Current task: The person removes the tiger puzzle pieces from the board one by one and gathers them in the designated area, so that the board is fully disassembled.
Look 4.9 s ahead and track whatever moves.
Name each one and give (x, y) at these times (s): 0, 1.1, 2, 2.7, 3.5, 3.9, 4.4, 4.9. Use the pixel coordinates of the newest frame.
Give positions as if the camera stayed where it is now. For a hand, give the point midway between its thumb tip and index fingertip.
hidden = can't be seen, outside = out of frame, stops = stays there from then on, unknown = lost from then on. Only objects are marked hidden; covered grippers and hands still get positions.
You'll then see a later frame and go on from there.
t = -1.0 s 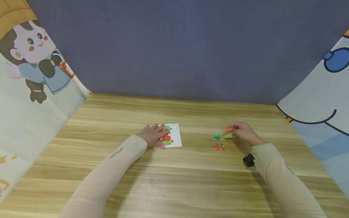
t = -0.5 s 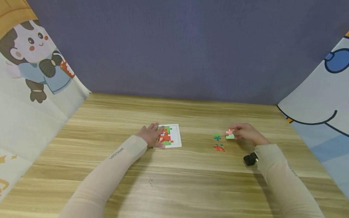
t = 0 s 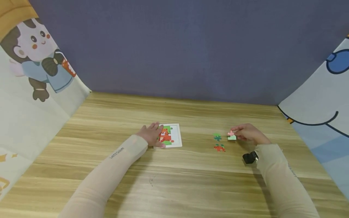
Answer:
right hand: (235, 132) (232, 129) (209, 122) (191, 125) (177, 125) (174, 126) stops

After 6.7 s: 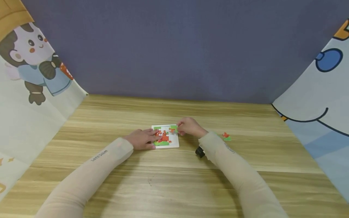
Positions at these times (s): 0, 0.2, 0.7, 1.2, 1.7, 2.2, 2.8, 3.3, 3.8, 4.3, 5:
green edge puzzle piece with orange patch: (173, 129) (178, 129) (190, 131) (200, 133) (210, 137) (219, 140) (228, 143) (230, 145) stops
right hand: (178, 129) (182, 128) (194, 130) (205, 130) (215, 134) (223, 139) (233, 142) stops

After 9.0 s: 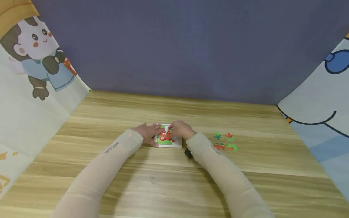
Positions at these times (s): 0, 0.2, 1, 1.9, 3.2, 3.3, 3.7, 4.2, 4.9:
red tiger-face center puzzle piece: (168, 135) (168, 135) (168, 135) (169, 134) (175, 136) (177, 136) (182, 136) (192, 137) (203, 138)
right hand: (170, 134) (169, 135) (169, 135) (172, 131) (178, 132) (179, 132) (184, 133) (194, 133) (204, 133)

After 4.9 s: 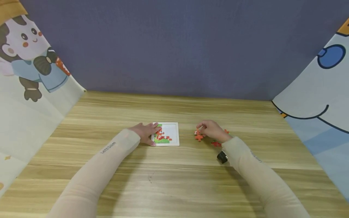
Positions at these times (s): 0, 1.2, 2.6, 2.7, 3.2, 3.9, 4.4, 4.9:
red tiger-face center puzzle piece: (198, 135) (216, 134) (237, 134) (238, 134) (240, 134) (239, 134) (240, 129) (239, 130)
right hand: (200, 130) (217, 128) (239, 128) (241, 128) (242, 128) (243, 129) (242, 126) (240, 124)

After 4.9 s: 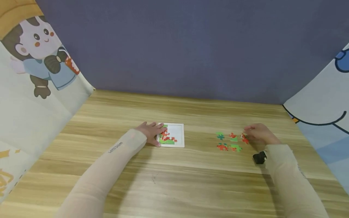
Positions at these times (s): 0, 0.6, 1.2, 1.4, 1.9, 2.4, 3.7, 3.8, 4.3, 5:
red puzzle piece with green straight edge: (170, 141) (170, 141) (170, 141) (170, 141) (170, 141) (170, 141) (170, 141) (170, 141) (168, 142) (181, 139)
right hand: (247, 131) (223, 128) (206, 130) (202, 131) (190, 135) (180, 137) (173, 141) (173, 142) (173, 141) (187, 138)

